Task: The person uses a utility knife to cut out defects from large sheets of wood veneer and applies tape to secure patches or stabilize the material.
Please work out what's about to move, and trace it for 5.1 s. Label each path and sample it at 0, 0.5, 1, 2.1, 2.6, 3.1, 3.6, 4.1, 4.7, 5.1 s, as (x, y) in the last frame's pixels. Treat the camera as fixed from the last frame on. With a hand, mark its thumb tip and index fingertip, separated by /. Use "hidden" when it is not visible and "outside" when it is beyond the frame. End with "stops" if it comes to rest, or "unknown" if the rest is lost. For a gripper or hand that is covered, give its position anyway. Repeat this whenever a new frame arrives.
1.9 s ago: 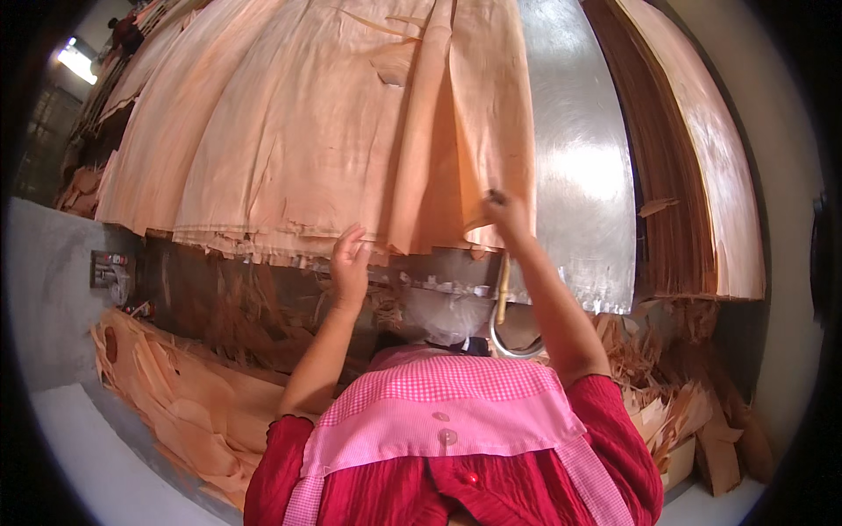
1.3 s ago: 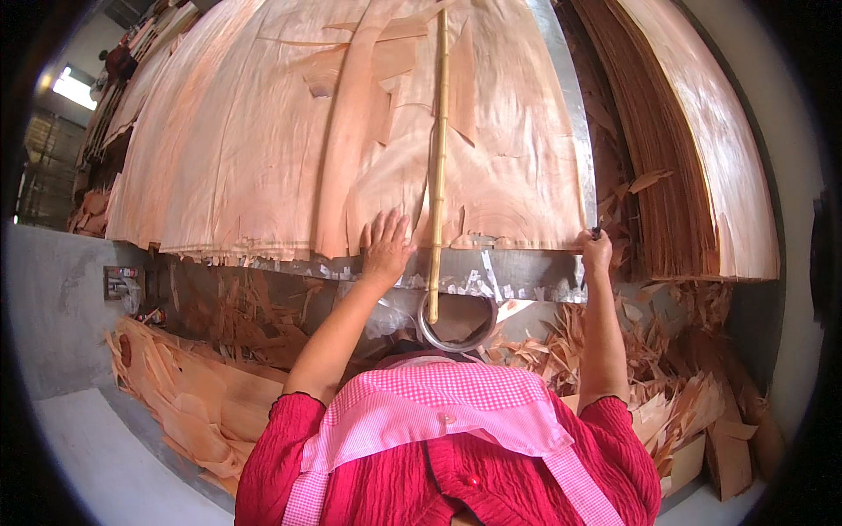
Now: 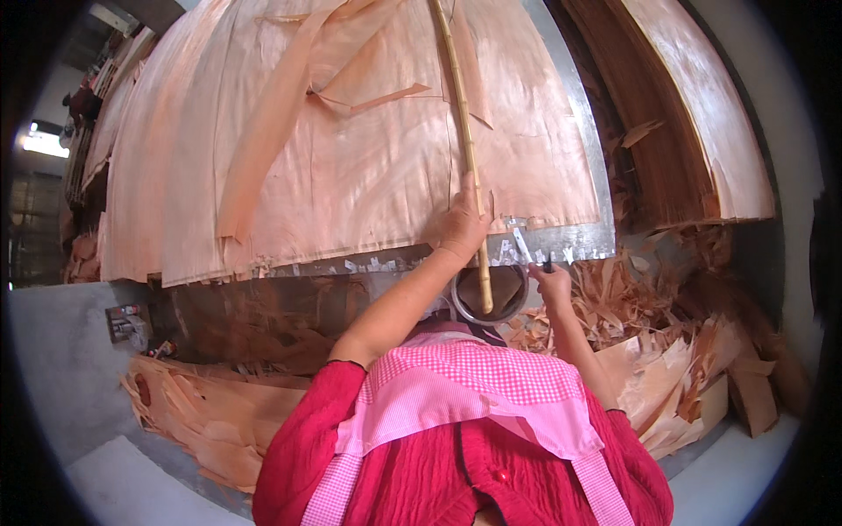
black utility knife: (547, 264) (552, 251) (490, 177) (463, 218) (560, 220) (595, 210) (571, 154) (569, 201) (587, 263) (625, 289)
bamboo stick: (464, 131) (350, 118) stops
wide veneer patch piece: (472, 68) (472, 68) (472, 68) (472, 68) (472, 68) (472, 68) (472, 68) (472, 68) (453, 64) (374, 56)
white tape strip: (520, 242) (495, 210) (468, 176) (518, 223) (533, 212) (577, 213) (536, 164) (547, 200) hidden hidden
left hand: (487, 211)/(464, 170) (447, 178)/(416, 150) (459, 184)/(443, 158) (460, 249)/(448, 220) (453, 242)/(442, 217) (537, 186)/(538, 156) (515, 164)/(516, 164) (538, 198)/(538, 195) (471, 113)/(442, 94) (356, 95)/(359, 100)
right hand: (529, 265)/(532, 273) (535, 256)/(536, 261) (472, 179)/(477, 188) (473, 234)/(476, 228) (552, 235)/(555, 241) (578, 219)/(570, 217) (565, 168)/(564, 173) (557, 207)/(555, 209) (575, 258)/(571, 266) (626, 270)/(620, 272)

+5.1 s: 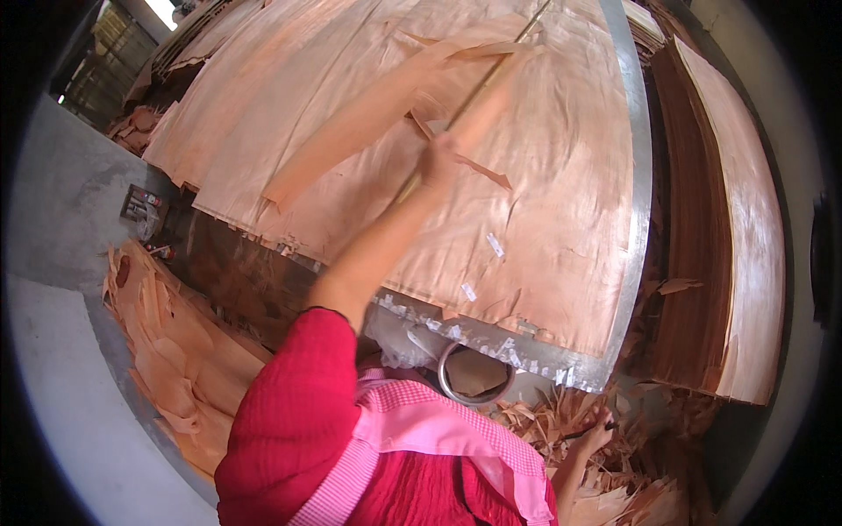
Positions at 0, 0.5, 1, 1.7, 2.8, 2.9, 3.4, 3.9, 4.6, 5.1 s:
black utility knife: (599, 427) (472, 237) (472, 160) (405, 195) (572, 362) (573, 366) (557, 350) (548, 300) (437, 212) (526, 302)
bamboo stick: (460, 116) (460, 116) (454, 142) (455, 119) stops
long veneer strip: (355, 121) (373, 116) (317, 129) (381, 152) (546, 288) (545, 292) (544, 275) (542, 191) stops
wide veneer patch piece: (484, 112) (450, 90) (450, 90) (450, 90) (450, 90) (450, 90) (450, 90) (450, 90) (349, 21) (528, 219)
thin short veneer sliver: (480, 170) hidden hidden hidden (523, 212) (523, 212) (514, 206) (504, 167) stops
left hand: (452, 141)/(452, 147) (358, 158)/(350, 138) (292, 111)/(303, 112) (369, 206)/(371, 184) (528, 248)/(539, 231) (527, 249)/(540, 232) (531, 248)/(537, 240) (504, 143)/(496, 117) (303, 50)/(306, 45) (486, 244)/(503, 223)
right hand: (608, 411)/(602, 410) (456, 232)/(468, 241) (454, 155)/(457, 162) (385, 208)/(398, 212) (564, 352)/(568, 350) (563, 351)/(569, 349) (544, 346)/(550, 345) (531, 293)/(550, 298) (431, 213)/(447, 200) (517, 279)/(514, 289)

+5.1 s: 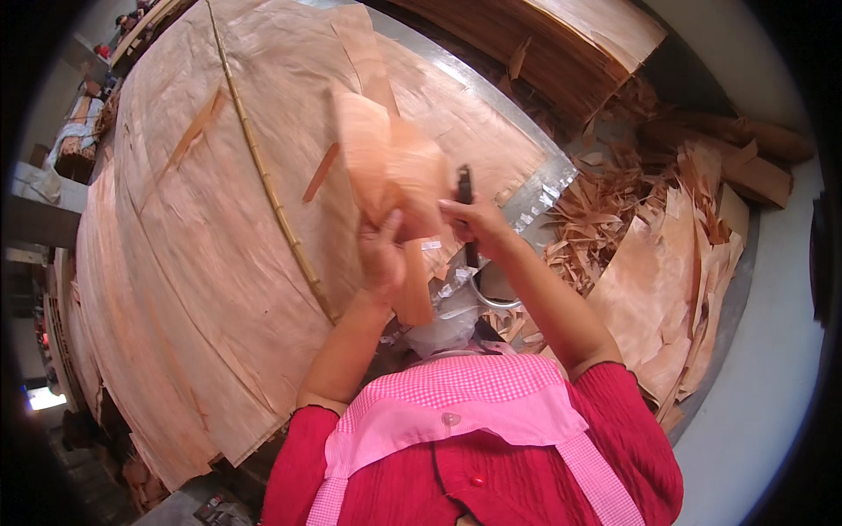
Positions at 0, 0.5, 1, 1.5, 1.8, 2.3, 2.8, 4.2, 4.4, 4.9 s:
black utility knife: (466, 204) (525, 205) (528, 218) (536, 227) (591, 185) (543, 214) (558, 248) (441, 141) (434, 129) (435, 155)
wide veneer patch piece: (395, 164) (460, 174) (466, 185) (470, 190) (522, 140) (501, 141) (485, 171) (480, 195) stops
left hand: (395, 215)/(384, 190) (409, 205)/(397, 178) (430, 201)/(421, 172) (433, 207)/(425, 178) (397, 197)/(391, 176) (410, 185)/(403, 166) (440, 165)/(435, 152) (431, 123)/(434, 113) (433, 126)/(438, 112) (435, 138)/(443, 129)
right hand: (441, 202)/(448, 209) (512, 217)/(515, 215) (517, 229)/(520, 223) (522, 238)/(524, 233) (581, 187)/(582, 180) (536, 213)/(533, 190) (541, 236)/(542, 229) (442, 153)/(447, 144) (434, 135)/(440, 130) (434, 169)/(444, 152)

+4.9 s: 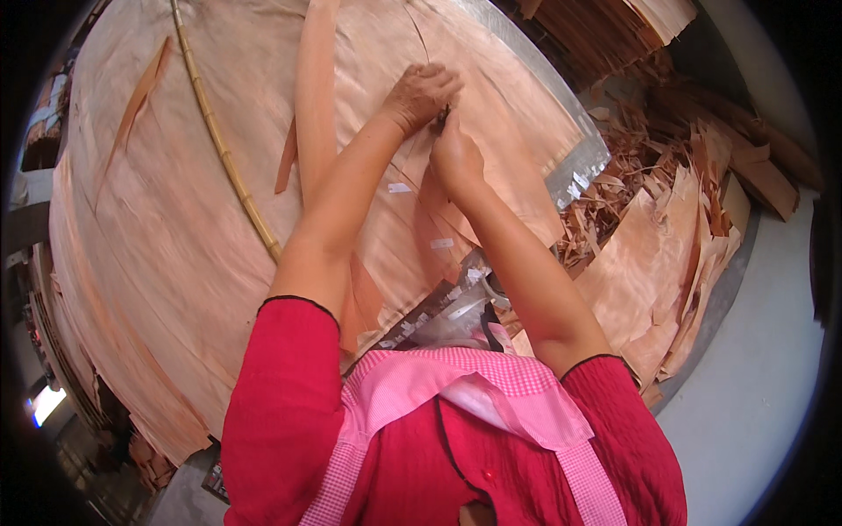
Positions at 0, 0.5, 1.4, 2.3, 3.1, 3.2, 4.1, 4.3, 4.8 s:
black utility knife: (442, 118) (467, 243) (464, 86) (567, 248) (273, 287) (402, 248) (518, 71) (433, 68) (471, 84)
tapered veneer offcut: hidden hidden (433, 167) (433, 167) (370, 195) (349, 250) (286, 185) stops
white tape strip: hidden hidden hidden hidden hidden hidden (512, 91) (448, 89) (476, 92)
left hand: (443, 95)/(454, 83) (476, 118)/(457, 87) (455, 112)/(453, 62) (478, 113)/(467, 92) (479, 122)/(472, 113) (469, 124)/(463, 111) (450, 110)/(445, 98) (445, 108)/(443, 105) (464, 92)/(442, 76)
right hand: (441, 137)/(454, 113) (478, 260)/(476, 227) (475, 98)/(469, 84) (571, 249)/(571, 220) (317, 265)/(304, 250) (419, 243)/(403, 227) (508, 96)/(509, 101) (442, 86)/(452, 88) (487, 89)/(494, 84)

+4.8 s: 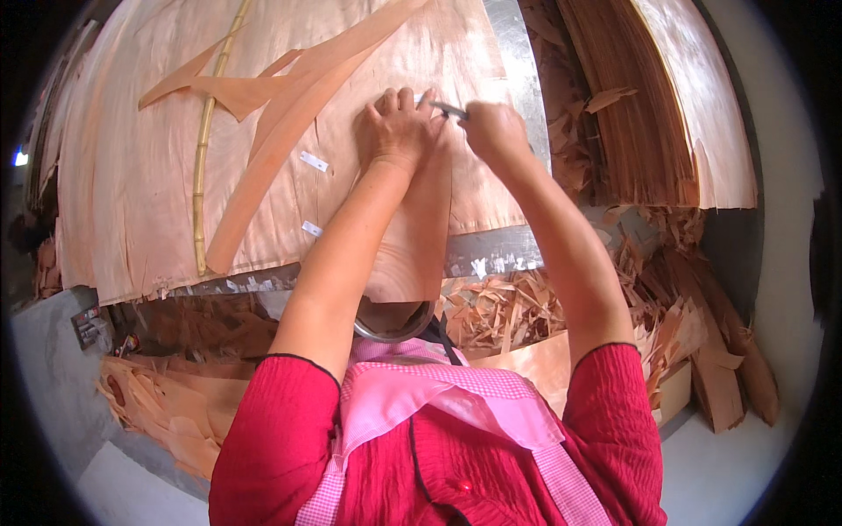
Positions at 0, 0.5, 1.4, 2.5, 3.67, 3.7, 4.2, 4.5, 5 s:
black utility knife: (451, 110) (410, 219) (473, 188) (486, 208) (500, 273) (501, 273) (511, 263) (548, 218) (564, 214)
large wood veneer sheet: (289, 138) (289, 138) (289, 138) (289, 138) (289, 138) (289, 138) (289, 138) (273, 143) (274, 123)
small rectangular veneer scrap: hidden hidden hidden hidden (439, 304) (450, 323) hidden hidden hidden
white tape strip: (437, 113) (367, 242) (408, 223) (395, 225) stops
left hand: (442, 115)/(433, 90) (359, 253)/(358, 239) (380, 250)/(371, 216) (374, 240)/(367, 204) (410, 327)/(420, 320) (416, 345)/(426, 336) (384, 253)/(390, 232) (235, 273)/(228, 256) (248, 287)/(236, 275)
right hand: (463, 123)/(476, 124) (400, 247)/(404, 247) (461, 211)/(466, 220) (469, 229)/(485, 220) (485, 270)/(485, 277) (486, 268)/(486, 275) (495, 276)/(498, 272) (526, 229)/(539, 220) (549, 194)/(549, 199)

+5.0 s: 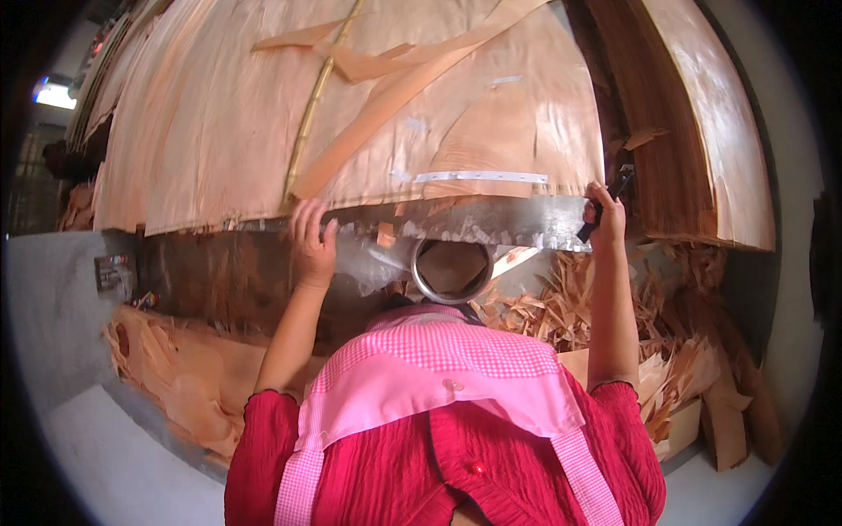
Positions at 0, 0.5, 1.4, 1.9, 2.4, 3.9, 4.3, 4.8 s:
black utility knife: (605, 204) (592, 235) (576, 369) (462, 306) (510, 291) (547, 167) (537, 152) (471, 149)
white tape strip: hidden (391, 267) (479, 351) (432, 295) (476, 273) (521, 166) (519, 192) (516, 222)
left hand: (332, 224)/(325, 209) (379, 269)/(377, 266) (400, 313)/(395, 306) (411, 277)/(414, 285) (453, 268)/(444, 271) (512, 180)/(514, 158) (500, 174)/(500, 160) (452, 170)/(452, 155)
right hand: (595, 187)/(594, 192) (565, 232)/(562, 224) (570, 360)/(570, 355) (441, 319)/(446, 308) (511, 298)/(508, 282) (531, 175)/(534, 186) (532, 169)/(538, 175) (461, 160)/(473, 161)

